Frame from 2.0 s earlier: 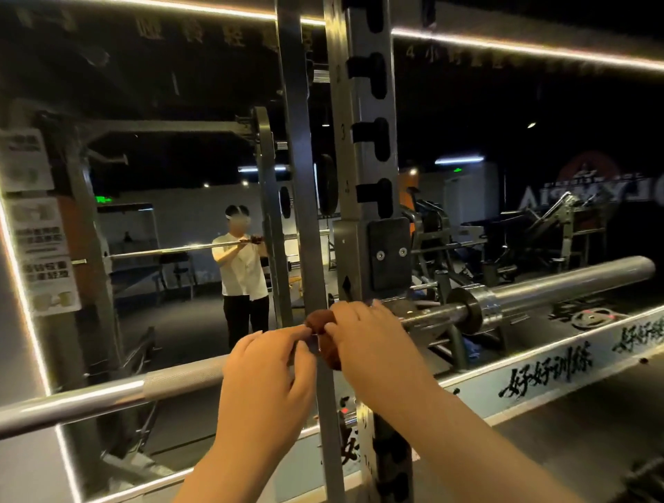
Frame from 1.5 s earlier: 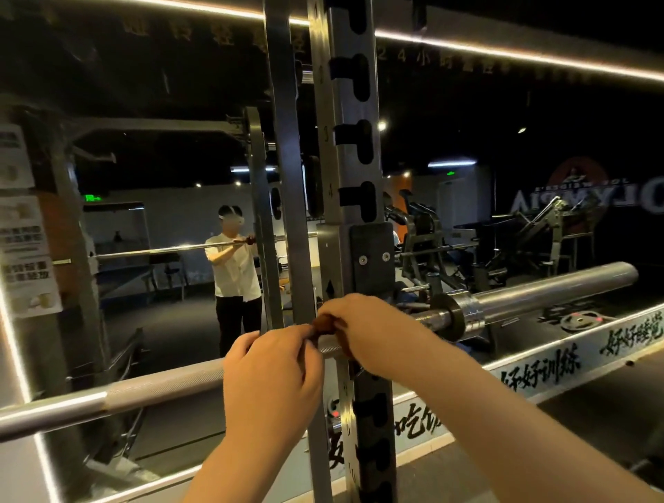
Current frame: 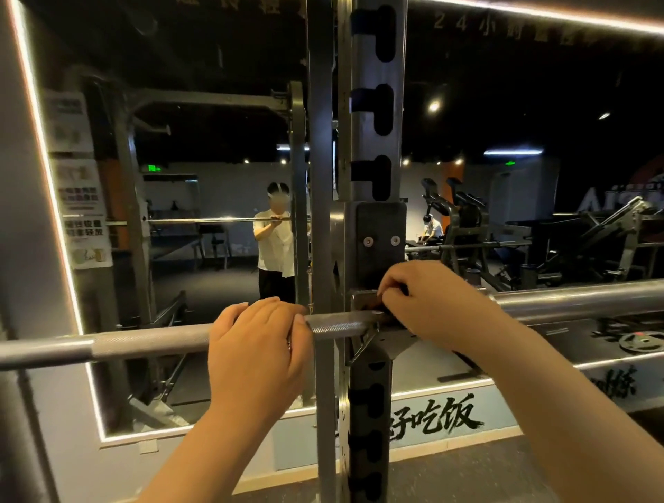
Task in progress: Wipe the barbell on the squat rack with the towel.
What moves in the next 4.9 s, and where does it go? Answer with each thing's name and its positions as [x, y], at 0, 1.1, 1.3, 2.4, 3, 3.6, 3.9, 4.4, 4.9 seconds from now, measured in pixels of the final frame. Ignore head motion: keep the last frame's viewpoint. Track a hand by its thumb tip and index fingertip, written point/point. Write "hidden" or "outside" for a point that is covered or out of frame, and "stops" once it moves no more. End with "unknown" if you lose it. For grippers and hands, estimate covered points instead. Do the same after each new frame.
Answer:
left hand: [298, 312]/[305, 319] [317, 310]/[314, 325] [319, 314]/[312, 326] stops
right hand: [381, 287]/[375, 297] [388, 292]/[380, 307] [397, 298]/[388, 315] [397, 304]/[371, 304] [396, 293]/[387, 307] [390, 295]/[390, 291] [410, 286]/[402, 293] [402, 288]/[392, 294] [388, 286]/[376, 289]

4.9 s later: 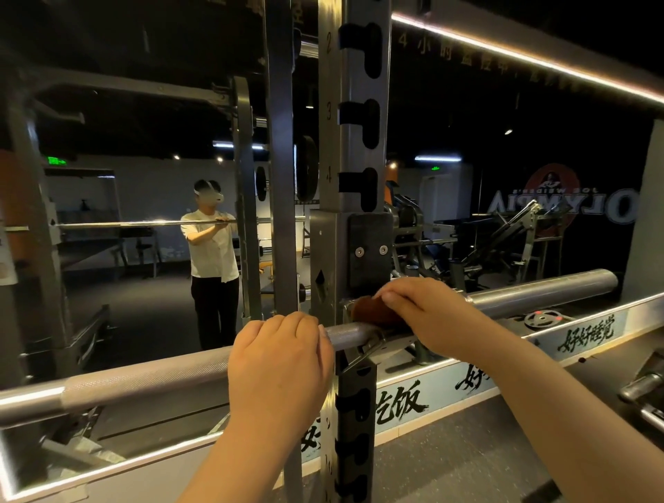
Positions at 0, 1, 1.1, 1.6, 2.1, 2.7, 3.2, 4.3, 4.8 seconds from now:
small brown towel: [373, 311] [417, 326] [377, 316] [367, 320] [373, 291] [308, 333] [327, 330] [406, 310] [377, 315]
left hand: [325, 329]/[311, 341] [324, 331]/[312, 344] [325, 329]/[312, 343] [322, 329]/[312, 342] [286, 347]/[282, 335] [285, 347]/[276, 327] [287, 352]/[279, 329] [299, 352]/[293, 333] [302, 351]/[294, 335]
right hand: [383, 295]/[370, 299] [400, 289]/[397, 300] [382, 299]/[373, 308] [367, 304]/[364, 316] [379, 271]/[382, 292] [315, 343]/[296, 315] [333, 317]/[336, 329] [414, 289]/[417, 309] [374, 292]/[380, 313]

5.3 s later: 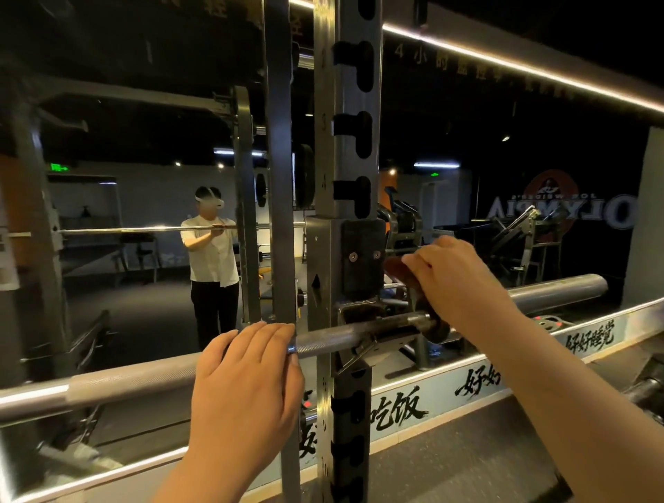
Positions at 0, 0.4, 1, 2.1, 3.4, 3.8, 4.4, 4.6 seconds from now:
small brown towel: [405, 275] [384, 315] [399, 317] [272, 337] [197, 340] [206, 334] [322, 315] [309, 327]
left hand: [295, 355]/[289, 336] [294, 356]/[288, 335] [295, 357]/[289, 337] [232, 358]/[231, 353] [158, 384]/[160, 363] [157, 380]/[165, 362] [223, 353]/[229, 350] [276, 354]/[274, 346]
right hand: [403, 276]/[403, 261] [377, 302]/[388, 315] [398, 305]/[395, 304] [280, 344]/[262, 315] [188, 346]/[187, 337] [198, 343]/[203, 328] [332, 328]/[329, 295] [321, 344]/[313, 310]

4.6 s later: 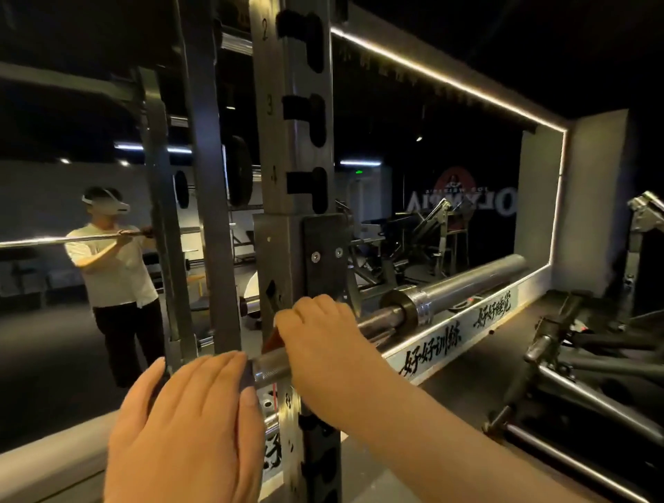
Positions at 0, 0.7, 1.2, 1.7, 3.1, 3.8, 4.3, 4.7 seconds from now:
small brown towel: [275, 341] [372, 322] [334, 315] [344, 244] [338, 317] [373, 306] [401, 283] [408, 286]
left hand: [245, 384]/[236, 373] [277, 358]/[264, 357] [313, 357]/[293, 339] [314, 354]/[284, 319] [325, 321]/[334, 288] [330, 337]/[325, 327] [411, 316]/[401, 310] [421, 310]/[413, 299]
right hand: [291, 359]/[277, 321] [361, 300]/[354, 297] [335, 297]/[322, 302] [351, 238]/[342, 225] [348, 301]/[346, 301] [383, 290]/[384, 285] [410, 263]/[407, 268] [426, 292]/[415, 287]

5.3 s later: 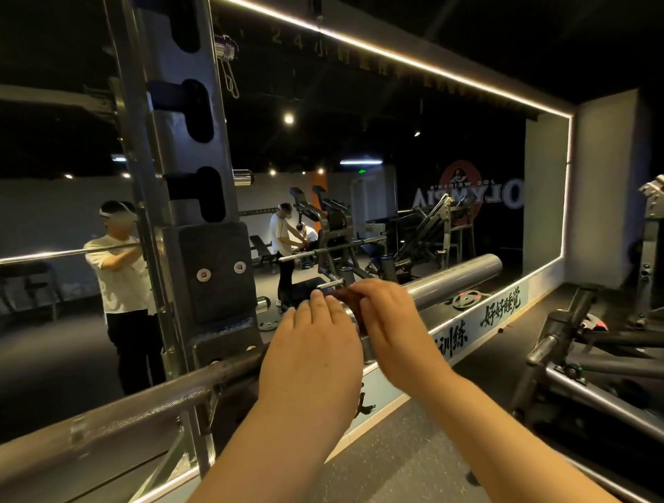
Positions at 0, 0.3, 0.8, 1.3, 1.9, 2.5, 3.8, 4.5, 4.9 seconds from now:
small brown towel: [351, 300] [369, 288] [361, 294] [370, 292] [397, 295] [389, 301] [422, 290] [439, 275] [449, 269]
left hand: [340, 338]/[333, 283] [352, 337]/[343, 294] [361, 299]/[353, 297] [363, 301]/[346, 297] [360, 310]/[346, 297] [358, 310]/[347, 303] [380, 311]/[379, 299] [369, 332]/[367, 305] [377, 296]/[375, 305]
right hand: [365, 301]/[349, 287] [385, 289]/[373, 283] [372, 299]/[357, 292] [383, 300]/[366, 284] [406, 277]/[393, 278] [393, 292]/[379, 284] [427, 279]/[411, 273] [446, 277]/[435, 268] [458, 272]/[440, 262]

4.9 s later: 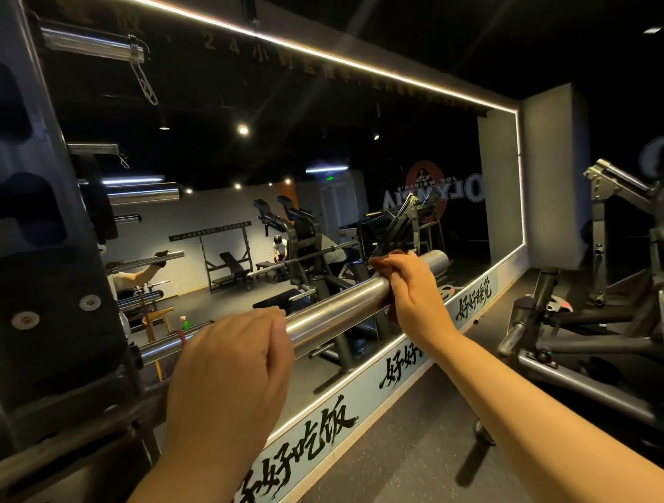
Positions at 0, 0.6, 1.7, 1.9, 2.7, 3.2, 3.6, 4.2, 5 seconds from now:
small brown towel: [387, 272] [401, 271] [372, 280] [336, 308] [283, 313] [264, 316] [263, 316] [261, 315] [271, 312]
left hand: [278, 318]/[285, 328] [279, 329]/[270, 328] [280, 332]/[272, 316] [278, 334]/[271, 317] [264, 346]/[249, 327] [245, 347]/[236, 294] [256, 351]/[238, 328] [251, 349]/[234, 320] [261, 331]/[255, 321]
right hand: [396, 274]/[377, 265] [405, 266]/[389, 257] [381, 266]/[368, 269] [343, 300]/[327, 286] [292, 336]/[280, 308] [268, 338]/[253, 317] [257, 324]/[241, 319] [270, 354]/[253, 321] [273, 336]/[258, 317]

